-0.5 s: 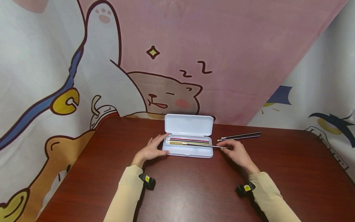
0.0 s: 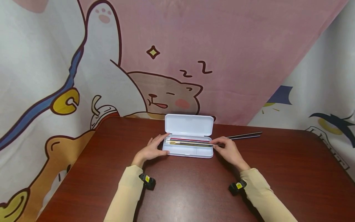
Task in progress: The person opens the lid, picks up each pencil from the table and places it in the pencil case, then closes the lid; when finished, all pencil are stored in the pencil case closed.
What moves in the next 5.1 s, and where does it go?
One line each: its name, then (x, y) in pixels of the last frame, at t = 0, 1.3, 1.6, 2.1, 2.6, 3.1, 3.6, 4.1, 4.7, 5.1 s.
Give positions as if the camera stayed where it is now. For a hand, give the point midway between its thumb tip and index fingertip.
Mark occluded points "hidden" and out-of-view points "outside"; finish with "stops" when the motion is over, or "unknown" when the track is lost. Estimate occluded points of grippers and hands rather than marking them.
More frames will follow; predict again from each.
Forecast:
black striped pencil: (197, 144) (188, 144) stops
dark blue striped pencil: (239, 138) (239, 138) (239, 138) (239, 138) (239, 138) (239, 138) (237, 140) (237, 143) (237, 145) (236, 146)
right hand: (217, 145) (208, 144) (216, 145) (232, 143) (250, 138) (259, 136) (258, 141) (258, 144) (258, 147) (258, 148)

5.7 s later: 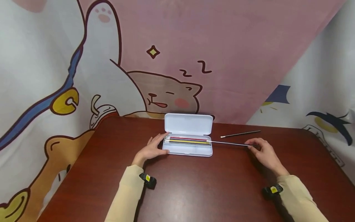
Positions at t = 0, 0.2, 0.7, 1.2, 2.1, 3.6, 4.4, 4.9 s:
dark blue striped pencil: (230, 144) (226, 143) (216, 142) (208, 140) (194, 139) (188, 140) stops
right hand: (251, 145) (247, 144) (238, 144) (228, 141) (215, 140) (219, 139) (242, 137) (252, 132)

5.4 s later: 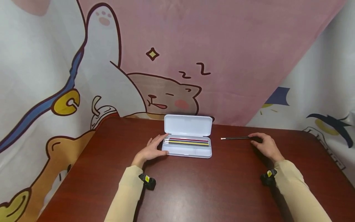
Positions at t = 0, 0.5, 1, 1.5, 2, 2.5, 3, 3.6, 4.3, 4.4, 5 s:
dark green striped pencil: (241, 138) (239, 141) (235, 142) (230, 144) (220, 140) (199, 140) (188, 138) (188, 139) hidden hidden hidden
right hand: (255, 139) (253, 142) (249, 144) (245, 146) (233, 142) (213, 141) (203, 139) (199, 139) (214, 126) stops

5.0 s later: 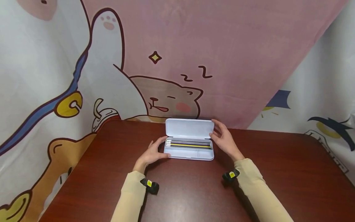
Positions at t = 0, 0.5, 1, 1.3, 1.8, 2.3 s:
left hand: (173, 147) (171, 141) (171, 137) (170, 141) (171, 147) (171, 150)
right hand: (215, 127) (217, 132) (218, 137) (219, 142) (217, 150) (215, 154)

